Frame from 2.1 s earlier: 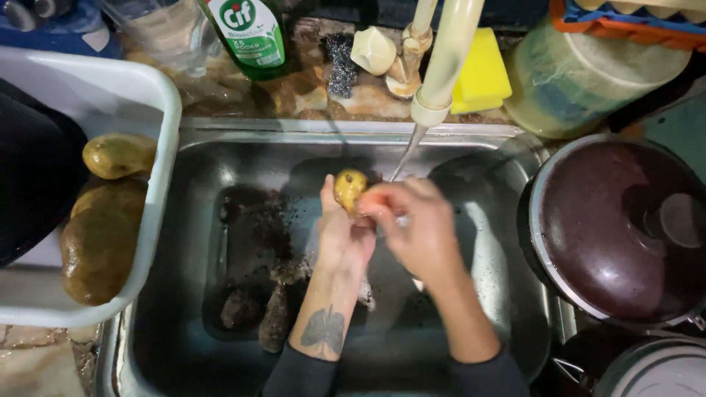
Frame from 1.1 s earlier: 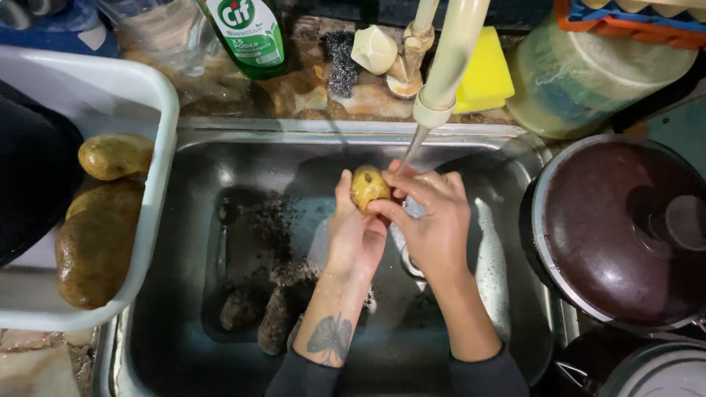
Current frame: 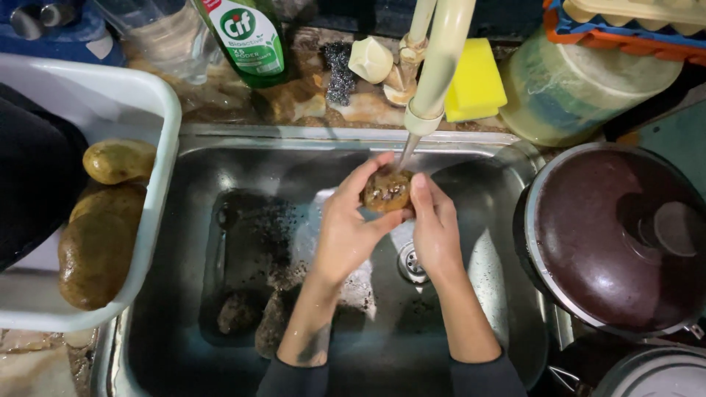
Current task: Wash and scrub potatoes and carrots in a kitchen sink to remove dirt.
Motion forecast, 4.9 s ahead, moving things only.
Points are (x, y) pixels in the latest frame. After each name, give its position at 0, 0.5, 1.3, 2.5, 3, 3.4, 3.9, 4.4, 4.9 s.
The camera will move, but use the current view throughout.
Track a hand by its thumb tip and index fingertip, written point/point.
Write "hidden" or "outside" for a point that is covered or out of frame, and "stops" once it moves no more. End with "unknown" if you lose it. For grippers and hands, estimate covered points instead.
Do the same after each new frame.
round yellow potato: (387, 191) (382, 196) (391, 196) (373, 190) (376, 200) (375, 204) (364, 197) (364, 194) (374, 196)
small orange scrub brush: hidden hidden (419, 165) (373, 202) (389, 178) (400, 195) (378, 210) (371, 217) (371, 221)
left hand: (402, 213)/(385, 156) (352, 174)/(370, 156) (373, 180)/(381, 157) (353, 171)/(372, 168) (356, 174)/(373, 172) (355, 175)/(372, 175) (341, 180)/(371, 185) (342, 178)/(369, 181) (351, 176)/(375, 184)
right hand: (421, 175)/(397, 184) (393, 192)/(392, 168) (415, 175)/(417, 159) (382, 193)/(387, 180) (388, 192)/(391, 176) (395, 205)/(390, 196) (373, 218)/(373, 200) (377, 222)/(377, 207) (392, 215)/(393, 198)

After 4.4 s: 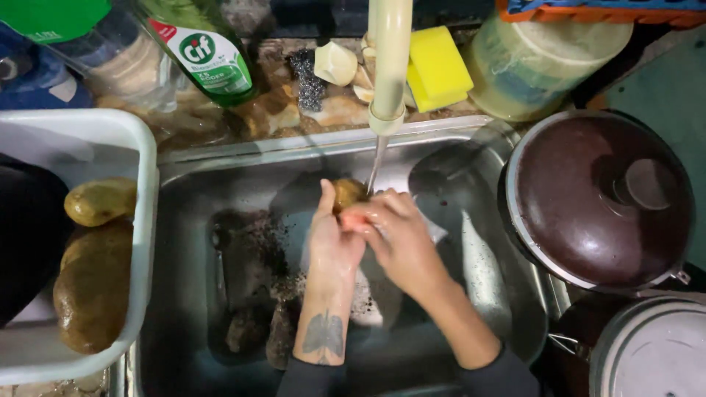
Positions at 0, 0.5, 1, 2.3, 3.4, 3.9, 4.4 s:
round yellow potato: (349, 197) (358, 198) (358, 193) (356, 199) (364, 204) (359, 207) (370, 200)
small orange scrub brush: (354, 219) (355, 223) (360, 214) (388, 184) (380, 171) (385, 207) (385, 164)
left hand: (325, 185)/(352, 184) (333, 182)/(357, 186) (326, 183)/(353, 183) (331, 193)/(356, 185) (339, 194)/(363, 187) (331, 189)/(350, 184) (373, 180)/(365, 181)
right hand: (361, 223)/(359, 209) (374, 215)/(373, 199) (377, 211)/(369, 197) (386, 198)/(384, 185) (378, 179)/(377, 170) (382, 207)/(380, 199) (388, 183)/(396, 156)

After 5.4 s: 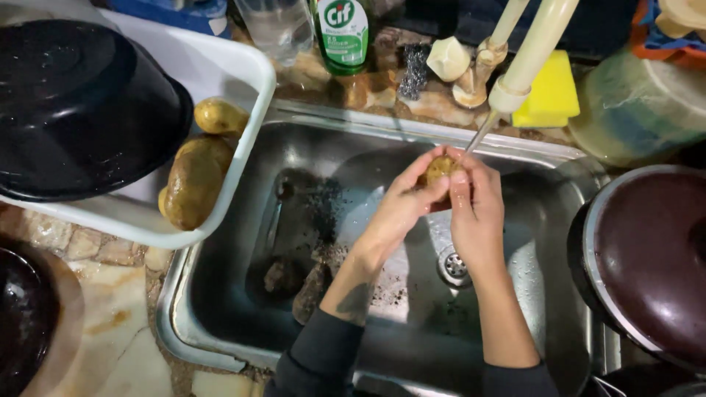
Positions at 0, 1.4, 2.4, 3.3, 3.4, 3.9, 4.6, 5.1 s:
round yellow potato: (441, 174) (439, 184) (426, 189) (434, 204) (429, 196) (427, 196) stops
small orange scrub brush: hidden hidden (445, 200) (453, 192) (458, 200) (464, 201) (455, 200) (453, 200)
left hand: (443, 178)/(444, 150) (429, 191)/(441, 157) (415, 171)/(423, 165) (421, 176)/(429, 171) (420, 177)/(428, 171) (416, 176)/(421, 168) stops
right hand: (459, 176)/(456, 156) (465, 184)/(459, 163) (436, 211)/(447, 188) (455, 208)/(462, 181) (451, 213)/(456, 186) stops

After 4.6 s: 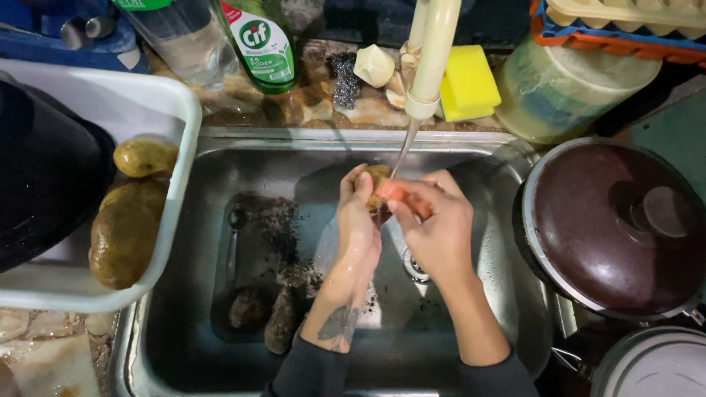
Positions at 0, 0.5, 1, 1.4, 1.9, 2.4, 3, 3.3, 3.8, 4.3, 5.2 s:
round yellow potato: (377, 190) (374, 188) (386, 195) (376, 187) (376, 188) (399, 185) (410, 177) (403, 181) stops
small orange scrub brush: (398, 193) (397, 194) (404, 180) (389, 198) (409, 190) hidden hidden hidden hidden hidden hidden
left hand: (363, 174)/(365, 165) (364, 174)/(364, 163) (370, 173)/(373, 164) (362, 176)/(367, 167) (361, 172)/(363, 162) (382, 168)/(394, 156) (399, 182)/(396, 150) (394, 189)/(390, 152) (383, 178)/(390, 154) (390, 186)/(389, 156) (379, 168)/(391, 160)
right hand: (397, 203)/(400, 180) (396, 203)/(397, 180) (402, 197)/(403, 173) (390, 206)/(393, 185) (402, 201)/(403, 178) (402, 178)/(412, 148) (440, 166)/(413, 159) (434, 172)/(408, 178) (434, 170)/(405, 179) (436, 169)/(407, 175) (429, 173)/(415, 156)

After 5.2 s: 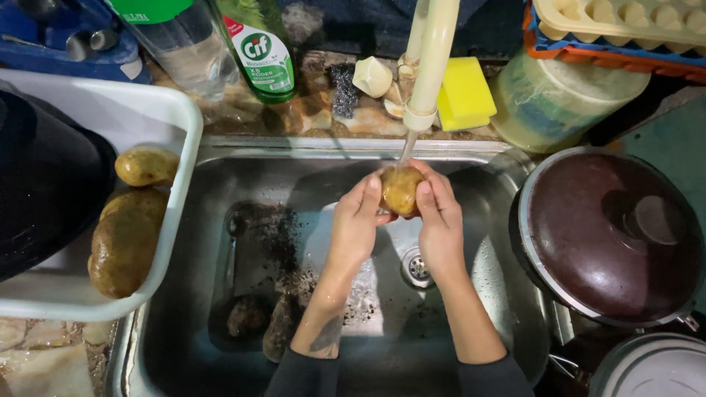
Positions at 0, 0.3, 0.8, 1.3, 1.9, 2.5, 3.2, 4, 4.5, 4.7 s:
round yellow potato: (400, 190) (384, 192) (374, 189) (377, 188) (374, 186) (380, 195) (383, 196) (382, 193) (377, 183) (381, 186)
small orange scrub brush: hidden hidden (414, 170) (420, 172) (416, 169) (405, 167) (406, 176) (402, 206) stops
left hand: (376, 178)/(388, 171) (357, 172)/(386, 182) (347, 175)/(356, 169) (356, 174)/(357, 168) (351, 175)/(353, 170) (364, 172)/(383, 169) (369, 175)/(383, 179) (369, 173)/(377, 175) (380, 183)/(376, 165) (402, 204)/(369, 154)
right hand: (425, 183)/(412, 167) (409, 189)/(401, 170) (388, 204)/(394, 183) (391, 198)/(400, 177) (396, 196)/(398, 176) (395, 192)/(400, 186) (405, 188)/(398, 178) (407, 188)/(400, 175) (413, 197)/(401, 199) (412, 190)/(407, 190)

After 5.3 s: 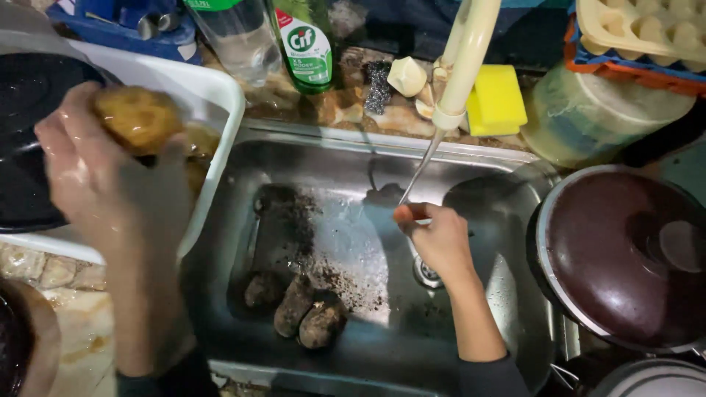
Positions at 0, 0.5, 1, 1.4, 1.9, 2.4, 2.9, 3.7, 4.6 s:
round yellow potato: (138, 119) (137, 143) stops
small orange scrub brush: (405, 213) (412, 195) (418, 193) hidden hidden hidden hidden (403, 193) (433, 178)
elongated dirt-covered potato: (293, 305) (308, 296) (318, 290) (421, 195) (434, 186) (423, 190) (414, 197) (393, 192) (412, 210)
left hand: (178, 154)/(105, 109) (329, 268)/(302, 237) (337, 274)/(314, 267) (394, 182)/(399, 173) (395, 200)/(371, 168) (436, 208)/(412, 188) (427, 184)/(419, 168) (372, 157)/(396, 153) (404, 172)/(418, 192)
right hand: (400, 215)/(403, 211) (406, 200)/(412, 187) (412, 200)/(414, 184) (432, 187)/(421, 183) (411, 194)/(442, 173) (449, 179)/(439, 167) (440, 181)/(433, 170) (396, 205)/(404, 188) (436, 182)/(440, 170)

